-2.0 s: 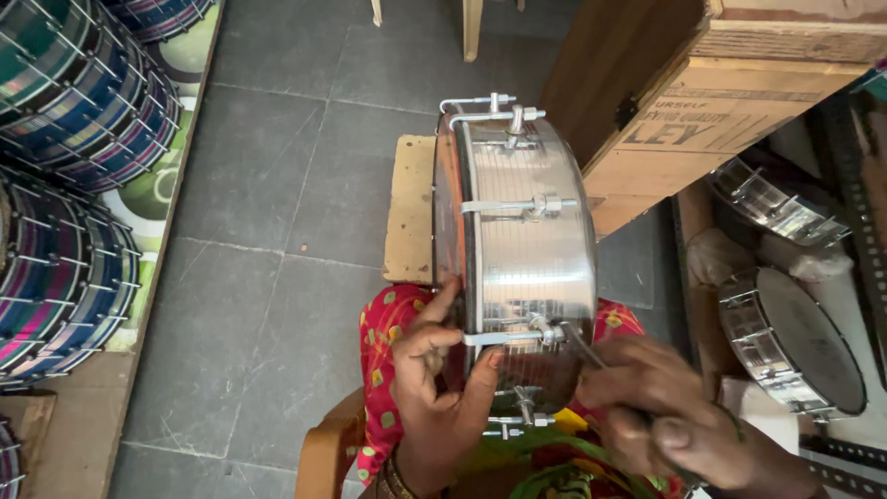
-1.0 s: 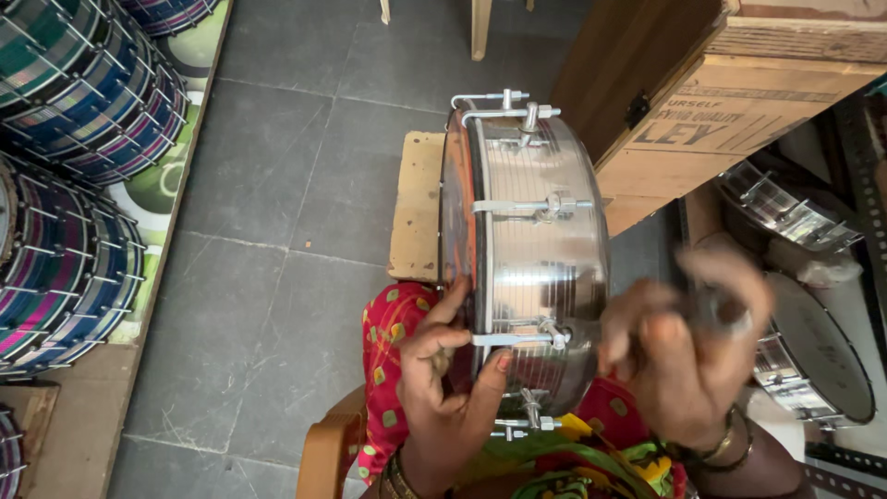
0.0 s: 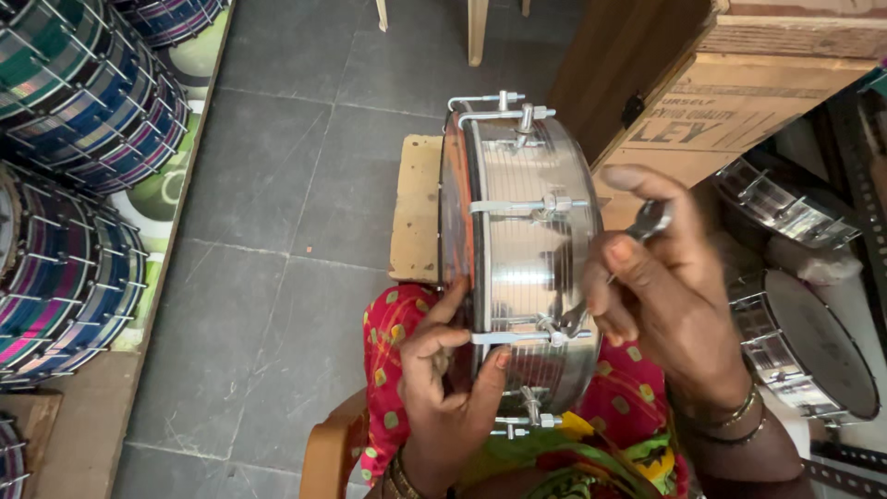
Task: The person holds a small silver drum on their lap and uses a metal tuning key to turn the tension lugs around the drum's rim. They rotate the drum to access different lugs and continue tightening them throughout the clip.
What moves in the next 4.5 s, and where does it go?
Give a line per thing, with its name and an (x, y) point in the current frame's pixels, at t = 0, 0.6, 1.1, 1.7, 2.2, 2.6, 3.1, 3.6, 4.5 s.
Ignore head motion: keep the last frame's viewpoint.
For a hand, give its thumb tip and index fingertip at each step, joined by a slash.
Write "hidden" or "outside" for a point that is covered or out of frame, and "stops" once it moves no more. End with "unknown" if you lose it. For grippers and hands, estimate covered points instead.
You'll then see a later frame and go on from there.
small silver metal drum: (523, 261) (529, 262) (527, 256) (524, 263) (527, 257) (527, 254) (533, 277) (490, 324) (502, 284)
metal wrench (tuning key): (614, 266) (663, 316) (704, 372) (617, 275) (641, 382) (655, 298) (682, 290) (631, 297) (617, 227)
left hand: (501, 354)/(459, 336) (506, 358)/(463, 339) (500, 349)/(462, 331) (500, 359)/(460, 341) (504, 355)/(463, 337) (502, 356)/(463, 333) (490, 351)/(456, 332) (422, 351)/(422, 302) (418, 281)/(454, 275)
right hand: (626, 238)/(618, 180) (667, 317)/(683, 255) (699, 368)/(750, 312) (621, 252)/(607, 195) (643, 397)/(645, 379) (664, 280)/(689, 222) (717, 271)/(734, 207) (664, 266)/(653, 235) (613, 237)/(604, 212)

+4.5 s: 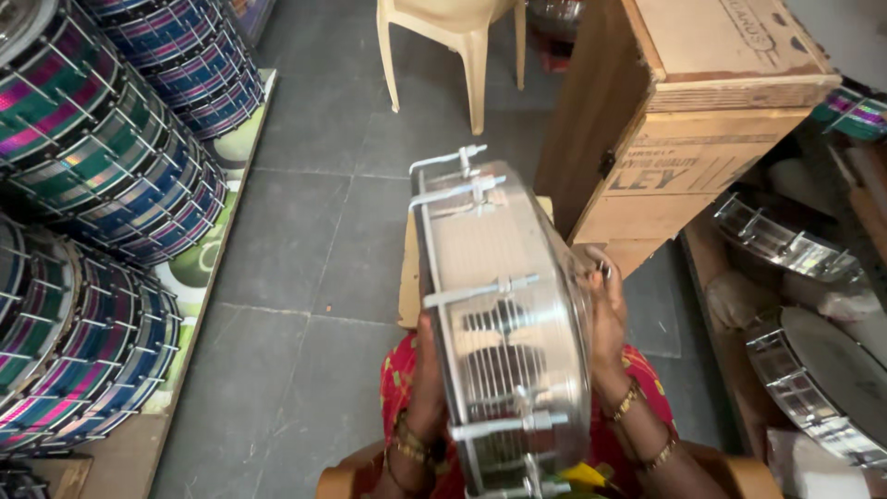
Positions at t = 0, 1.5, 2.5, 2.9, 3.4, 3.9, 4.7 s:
small silver metal drum: (502, 326) (516, 276) (509, 273) (515, 271) (516, 269) stops
metal wrench (tuning key): (600, 269) (601, 269) (637, 284) (586, 266) (584, 349) (613, 256) (669, 327)
left hand: (425, 327)/(460, 321) (509, 280)/(486, 200) (548, 204)/(513, 163) (558, 205)/(526, 166) (554, 185)/(518, 157) (560, 195)/(527, 159) (568, 196)/(540, 163)
right hand: (596, 277)/(589, 256) (591, 269)/(582, 262) (663, 249)/(667, 236) (594, 226)/(599, 211) (563, 371)/(578, 379) (626, 223)/(625, 183) (675, 331)/(691, 283)

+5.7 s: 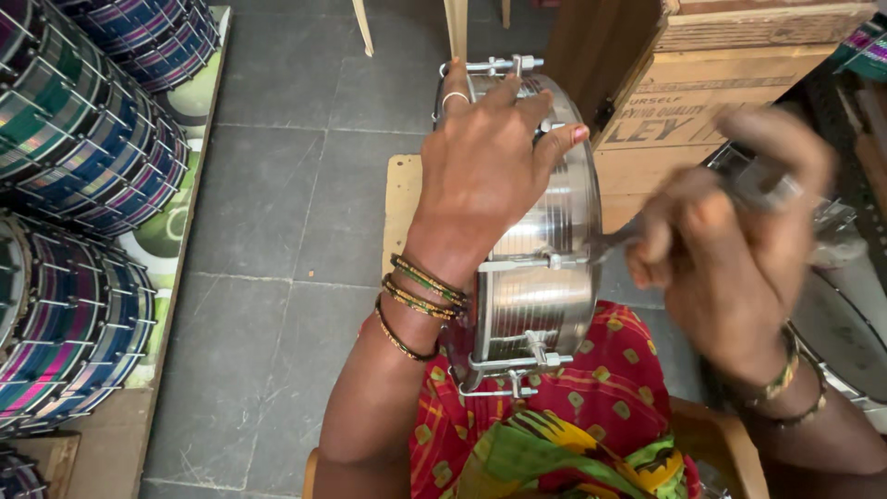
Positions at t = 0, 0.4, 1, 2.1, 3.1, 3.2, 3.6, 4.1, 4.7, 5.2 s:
metal wrench (tuning key): (686, 215) (647, 236) (612, 190) (741, 293) (594, 180) (641, 196) (628, 256) (590, 324) (645, 323) (601, 208)
left hand: (582, 133)/(543, 101) (581, 136)/(548, 98) (581, 135)/(551, 97) (550, 117)/(492, 115) (557, 117)/(519, 122) (556, 114)/(518, 119) (561, 119)/(521, 119) (561, 121)/(533, 119) (567, 120)/(537, 117) (558, 121)/(528, 126)
right hand: (710, 206)/(732, 136) (639, 213)/(650, 161) (618, 132)/(602, 88) (693, 292)/(776, 268) (602, 129)/(581, 88) (664, 165)/(676, 103) (623, 226)/(644, 174) (598, 328)/(592, 319) (651, 305)/(718, 259) (600, 165)/(594, 107)

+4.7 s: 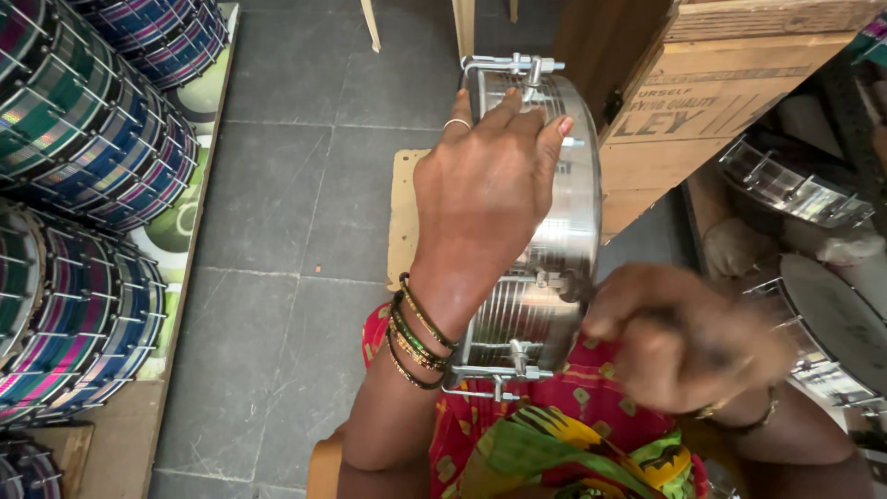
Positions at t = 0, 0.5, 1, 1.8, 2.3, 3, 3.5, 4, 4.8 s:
small silver metal drum: (527, 227) (519, 228) (524, 227) (521, 228) (525, 228) (525, 229) (519, 221) (506, 261) (453, 252)
metal wrench (tuning key): (644, 322) (601, 207) (624, 254) (606, 220) (633, 304) (613, 302) (609, 268) (619, 377) (583, 351)
left hand: (567, 120)/(538, 117) (559, 121)/(529, 126) (567, 126)/(536, 132) (562, 138)/(539, 129) (573, 139)/(549, 128) (578, 144)/(553, 132) (558, 133)/(532, 122) (507, 199)/(481, 167) (410, 220)/(393, 225)
right hand: (651, 303)/(717, 257) (601, 165)/(594, 106) (632, 221)/(641, 166) (605, 170)/(593, 124) (632, 289)/(661, 231) (621, 308)/(650, 268) (602, 263)/(637, 206) (641, 391)/(610, 383) (566, 356)/(589, 313)

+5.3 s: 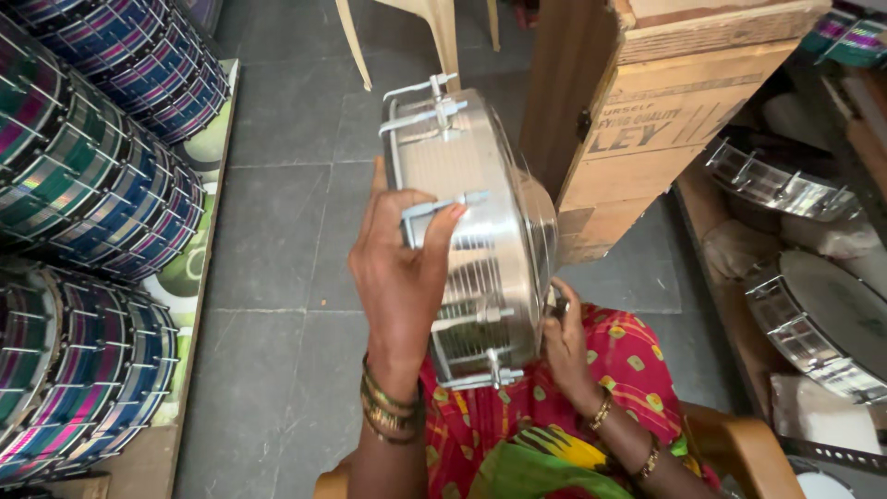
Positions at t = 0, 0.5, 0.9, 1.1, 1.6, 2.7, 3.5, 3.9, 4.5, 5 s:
small silver metal drum: (471, 236) (490, 211) (492, 227) (482, 233) (467, 234) (448, 239) (450, 243) (450, 244) (456, 242) (457, 244)
metal wrench (tuning key): (557, 301) (577, 270) (645, 227) (605, 218) (538, 213) (510, 189) (492, 329) (524, 207) (494, 330) (511, 210)
left hand: (457, 207)/(428, 207) (453, 168)/(458, 170) (489, 249)/(475, 243) (483, 263)/(467, 260) (486, 273)/(465, 266) (447, 258)/(426, 259) (438, 253)/(422, 249) (443, 256)/(428, 254) (446, 257)/(429, 245) (450, 264)/(435, 262)
right hand: (546, 314)/(555, 281) (571, 262)/(577, 240) (682, 193)/(677, 154) (623, 175)/(616, 138) (526, 168)/(523, 134) (496, 144)/(496, 105) (473, 354)/(479, 348) (528, 170)/(520, 117) (465, 352)/(469, 354) (501, 168)/(492, 119)

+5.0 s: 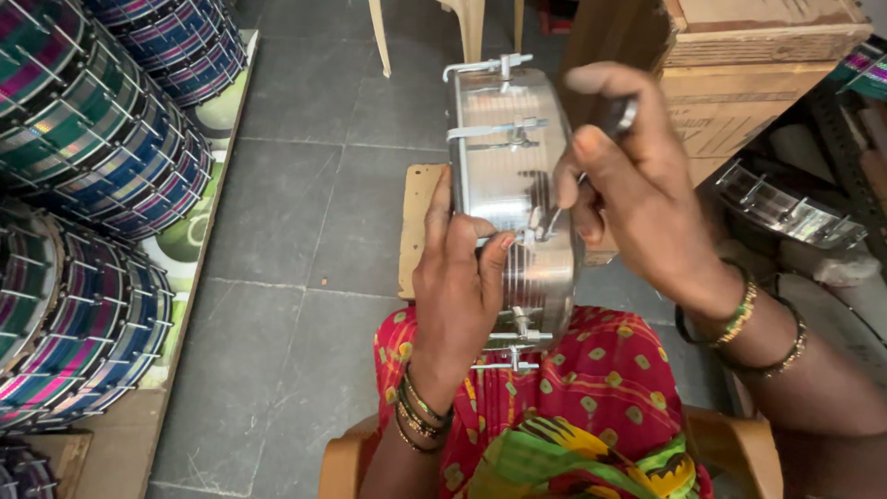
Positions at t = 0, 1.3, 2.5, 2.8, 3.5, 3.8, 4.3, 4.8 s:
metal wrench (tuning key): (585, 175) (606, 283) (588, 175) (589, 282) (577, 194) (556, 307) (556, 166) (576, 317)
left hand: (505, 230)/(488, 227) (486, 223)/(496, 188) (492, 228)/(508, 194) (491, 224)/(507, 191) (485, 229)/(501, 193) (471, 223)/(483, 187) (463, 230)/(472, 194) (466, 231)/(480, 194)
right hand: (586, 128)/(577, 82) (603, 329)/(611, 317) (594, 132)/(578, 102) (597, 339)/(588, 334) (575, 151)/(565, 114) (548, 360)/(559, 360) (549, 123)/(535, 87) (565, 361)/(584, 355)

